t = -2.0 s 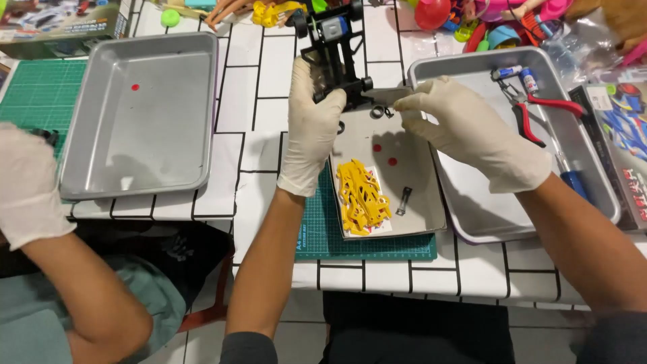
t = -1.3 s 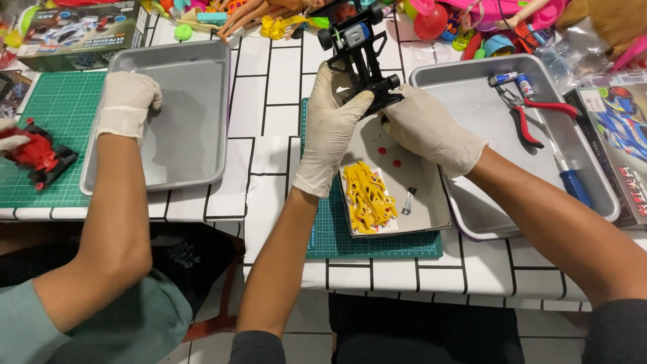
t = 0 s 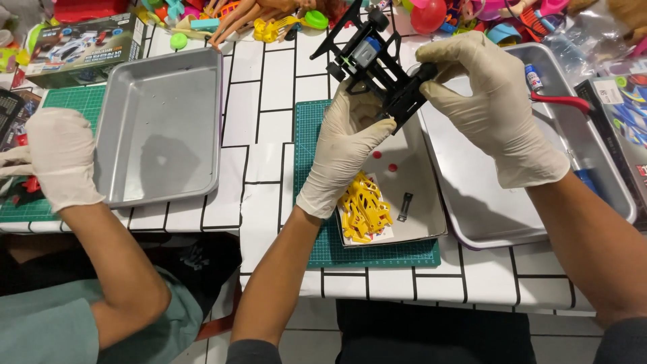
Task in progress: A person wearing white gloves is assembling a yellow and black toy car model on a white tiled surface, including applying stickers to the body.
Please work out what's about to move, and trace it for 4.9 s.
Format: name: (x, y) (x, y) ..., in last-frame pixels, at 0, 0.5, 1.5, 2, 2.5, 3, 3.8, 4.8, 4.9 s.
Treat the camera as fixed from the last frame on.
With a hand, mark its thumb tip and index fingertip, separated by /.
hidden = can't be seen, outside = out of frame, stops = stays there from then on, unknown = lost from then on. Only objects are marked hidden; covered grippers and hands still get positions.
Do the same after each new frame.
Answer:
black toy car chassis: (378, 71) (378, 71) (381, 75) (377, 75) (377, 76) (377, 79) (384, 79) (381, 86) (381, 85)
left hand: (392, 127)/(378, 81) (393, 123)/(381, 95) (401, 121)/(386, 113) (398, 122)/(385, 109) (396, 124)/(381, 105) (398, 125)/(384, 101) (398, 123)/(388, 100) (378, 110)/(389, 129) (376, 110)/(395, 126)
right hand: (426, 89)/(423, 53) (430, 86)/(429, 49) (431, 74)/(426, 55) (429, 85)/(429, 39) (431, 82)/(424, 51) (432, 79)/(426, 56) (401, 136)/(415, 49) (410, 123)/(414, 48) (406, 125)/(412, 47)

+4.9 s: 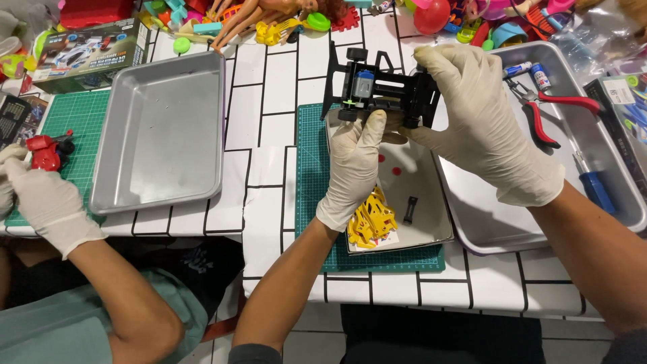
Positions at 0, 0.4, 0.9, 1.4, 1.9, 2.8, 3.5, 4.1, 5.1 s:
black toy car chassis: (384, 90) (384, 90) (393, 88) (398, 116) (398, 111) (316, 92) (320, 106) (382, 122) (403, 118)
small black rubber tire: (424, 65) (424, 63) (429, 54) (394, 72) (384, 77) (283, 79) (287, 89) hidden hidden
small black rubber tire: hidden hidden hidden hidden hidden hidden hidden (410, 89) (422, 83)
left hand: (379, 116)/(399, 131) (380, 116)/(397, 124) (347, 107)/(367, 85) (374, 119)/(382, 83) (374, 125)/(375, 77) (293, 77)/(289, 77) (309, 84)/(302, 84) (376, 107)/(366, 96) (402, 130)/(396, 106)
right hand: (410, 130)/(416, 51) (421, 123)/(416, 46) (421, 124)/(424, 31) (441, 113)/(395, 56) (438, 108)/(407, 53) (408, 143)/(383, 127) (349, 156)/(345, 138) (410, 101)/(408, 74) (421, 107)/(424, 75)

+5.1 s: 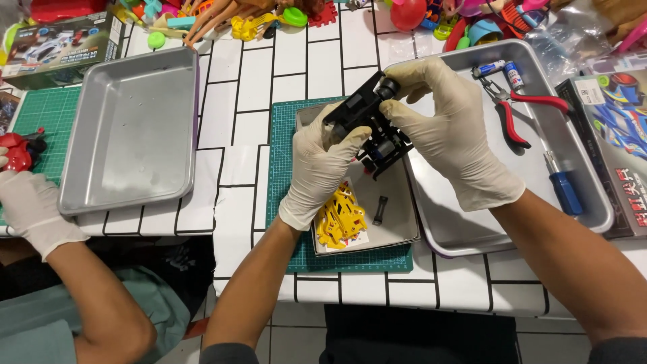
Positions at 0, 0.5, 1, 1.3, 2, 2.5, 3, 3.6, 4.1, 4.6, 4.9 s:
black toy car chassis: (370, 123) (374, 120) (375, 119) (371, 120) (350, 136) (355, 136) (364, 120) (355, 124) (357, 126) (361, 132) (362, 135)
small black rubber tire: (388, 88) (391, 85) (390, 87) (387, 88) (378, 106) (382, 108) (394, 91) (385, 98) (386, 98) (390, 101) (391, 105)
left hand: (369, 136)/(363, 111) (380, 144)/(367, 99) (381, 152)/(370, 99) (380, 149)/(368, 99) (326, 113)/(337, 99) (332, 110)/(340, 96) (335, 108)/(346, 87) (330, 106)/(337, 85) (333, 113)/(336, 86) (336, 111)/(343, 95) (339, 114)/(345, 97)
right hand: (388, 112)/(389, 79) (389, 109)/(392, 77) (391, 104)/(391, 81) (390, 102)/(385, 78) (384, 125)/(376, 101) (371, 122)/(372, 105) (396, 102)/(394, 84) (388, 111)/(380, 97) (386, 105)/(382, 110) (390, 105)/(387, 113) (391, 111)/(388, 114)

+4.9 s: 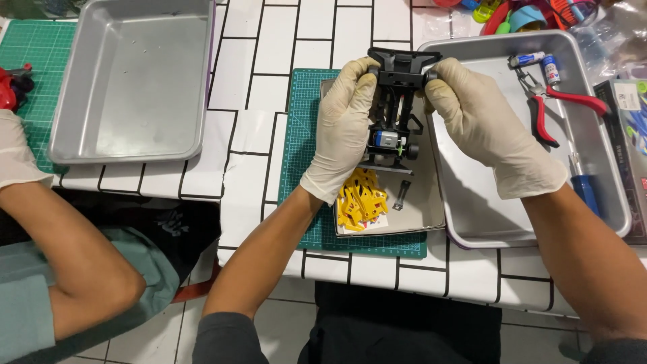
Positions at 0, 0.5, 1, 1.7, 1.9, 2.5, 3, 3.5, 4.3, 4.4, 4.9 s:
black toy car chassis: (394, 108) (393, 105) (395, 110) (396, 109) (396, 108) (395, 106) (411, 93) (404, 89) (408, 105) stops
small black rubber tire: (373, 73) (372, 71) hidden hidden hidden hidden (381, 65) (377, 58) (397, 70) stops
small black rubber tire: (431, 78) (430, 76) (431, 80) (429, 81) (429, 82) (429, 79) (443, 63) (437, 64) (436, 79) (436, 79) hidden
left hand: (374, 81)/(383, 63) (368, 78)/(375, 59) (372, 81)/(376, 68) (372, 80)/(377, 62) (373, 82)/(377, 64) (368, 79)/(376, 64) (401, 102)/(408, 91) (394, 93)/(399, 84) (402, 114)/(409, 101) (403, 114)/(411, 104) (402, 115)/(409, 109)
right hand: (430, 84)/(425, 88) (426, 85)/(420, 81) (428, 80)/(420, 95) (432, 76)/(424, 101) (429, 81)/(419, 98) (430, 78)/(423, 91) (452, 56)/(437, 82) (427, 97)/(442, 28) (426, 82)/(433, 60) (428, 77)/(434, 61) (425, 86)/(430, 63)

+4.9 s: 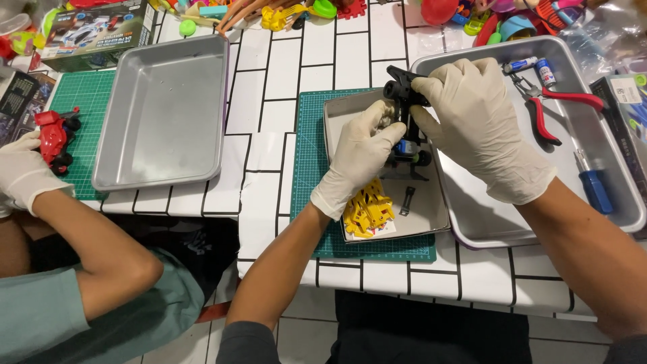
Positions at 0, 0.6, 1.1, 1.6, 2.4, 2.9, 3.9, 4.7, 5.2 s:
black toy car chassis: (406, 119) (408, 122) (410, 123) (396, 129) (383, 120) (380, 82) (393, 91) (515, 111) outside
small black rubber tire: (391, 90) (393, 90) (396, 90) hidden hidden hidden hidden (469, 117) (639, 214)
small black rubber tire: hidden hidden hidden hidden (411, 89) (378, 41) (389, 54) (539, 63) outside
left hand: (399, 128)/(405, 123) (399, 125)/(406, 121) (403, 127)/(411, 116) (378, 103)/(390, 101) (356, 96)/(371, 92) (348, 93)/(350, 72) (366, 97)/(367, 83) (396, 132)/(411, 83) (406, 181)/(431, 144)
right hand: (419, 101)/(420, 80) (423, 93)/(422, 79) (426, 91)/(429, 81) (411, 109)/(411, 85) (420, 99)/(426, 77) (395, 142)/(416, 57) (404, 141)/(414, 82) (512, 176)/(573, 87) outside

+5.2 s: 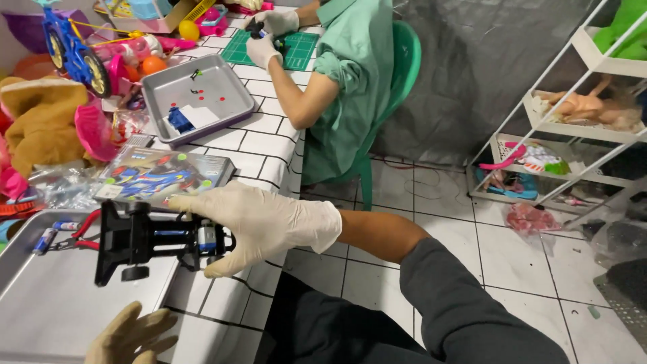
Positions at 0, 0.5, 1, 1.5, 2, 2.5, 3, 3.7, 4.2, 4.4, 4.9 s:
black toy car chassis: (162, 241) (155, 287) outside outside outside outside outside outside outside outside outside
small black rubber tire: (134, 273) (132, 321) outside outside outside outside outside outside outside outside outside
small black rubber tire: (139, 209) (131, 264) outside outside outside outside outside outside outside outside outside
left hand: (152, 349)/(137, 308) (178, 306)/(186, 292) outside outside outside outside outside outside outside outside outside
right hand: (216, 267)/(171, 201) (196, 308)/(154, 252) outside/(92, 323) outside/(49, 348) outside outside outside outside outside outside outside

